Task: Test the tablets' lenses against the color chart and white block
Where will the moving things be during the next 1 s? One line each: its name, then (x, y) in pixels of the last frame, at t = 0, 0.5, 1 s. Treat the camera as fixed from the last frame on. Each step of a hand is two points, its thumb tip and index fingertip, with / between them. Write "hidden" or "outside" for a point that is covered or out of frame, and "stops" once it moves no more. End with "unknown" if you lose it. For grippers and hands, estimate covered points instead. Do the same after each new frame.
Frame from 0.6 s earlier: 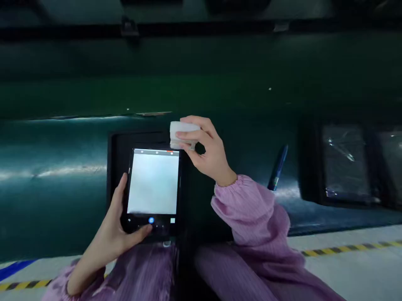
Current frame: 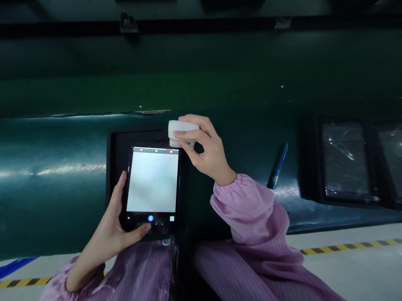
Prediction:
left hand: (151, 215)/(123, 172) (150, 216)/(122, 172) (126, 187)/(124, 171)
right hand: (185, 139)/(175, 135) (184, 140)/(175, 134) (189, 138)/(189, 123)

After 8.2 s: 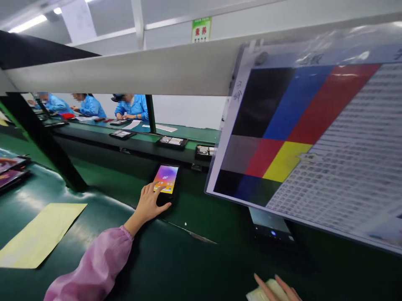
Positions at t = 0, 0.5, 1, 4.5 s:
black tablet: (165, 180) (170, 183) (174, 185) outside
black tablet tray: (165, 185) (170, 187) (174, 189) outside
left hand: (167, 201)/(165, 188) (173, 205)/(173, 192) (164, 207)/(164, 206) outside

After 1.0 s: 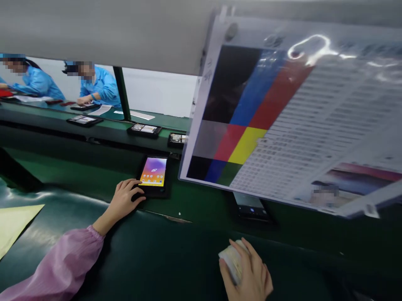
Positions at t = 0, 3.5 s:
black tablet: (153, 172) (148, 292)
white block: (234, 261) (244, 257)
black tablet tray: (153, 176) (146, 298)
left hand: (143, 194)/(143, 193) outside
right hand: (229, 255)/(230, 243) (208, 232)/(200, 218)

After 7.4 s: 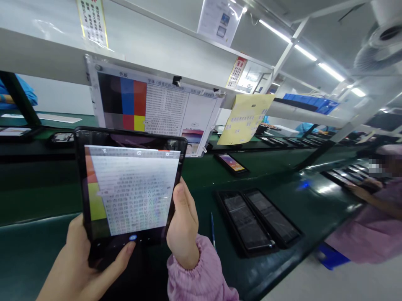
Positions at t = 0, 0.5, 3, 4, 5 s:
black tablet: (131, 192) (132, 188) hidden (112, 273) (112, 270)
white block: hidden hidden (162, 207) (145, 211) (146, 211)
right hand: (178, 184)/(167, 173) (181, 180)/(164, 169) (161, 207)/(163, 195) (149, 211)/(143, 207) (148, 212)/(143, 205)

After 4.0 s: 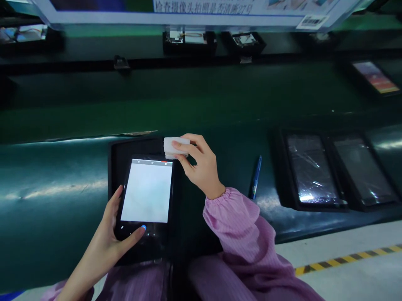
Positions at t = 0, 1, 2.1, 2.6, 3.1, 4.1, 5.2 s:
black tablet: (148, 197) (147, 196) (148, 196) (152, 193) (164, 171) stops
white block: (176, 147) (177, 147) (202, 148) (211, 146) stops
left hand: (143, 218)/(120, 186) (142, 226)/(119, 186) (140, 225)/(119, 183) (122, 188)/(132, 182) (139, 177)/(145, 165) (163, 204)/(144, 165) (161, 203)/(144, 167)
right hand: (180, 151)/(172, 145) (179, 152)/(171, 144) (196, 144)/(191, 136) (185, 151)/(181, 140) (195, 150)/(190, 141) (190, 152)/(189, 144) (191, 154)/(189, 146)

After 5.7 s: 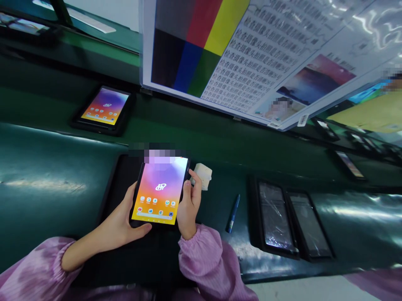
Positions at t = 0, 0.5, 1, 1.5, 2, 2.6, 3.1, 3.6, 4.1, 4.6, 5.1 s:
black tablet: (160, 189) (160, 189) (159, 190) (157, 191) (156, 191) (156, 191) (153, 196) (153, 197) stops
left hand: (150, 218)/(141, 180) (150, 219)/(142, 179) (149, 218)/(138, 179) (146, 211)/(138, 181) (146, 206)/(141, 183) (142, 205)/(135, 182) (129, 189)/(133, 182) (132, 195)/(130, 181) (127, 192)/(132, 183) (129, 193)/(136, 184) (130, 195)/(135, 184)
right hand: (189, 180)/(186, 173) (188, 181)/(185, 173) (188, 180)/(184, 171) (187, 180)/(183, 171) (185, 180)/(183, 171) (184, 182)/(181, 174) (183, 183)/(180, 172) (181, 183)/(181, 170) stops

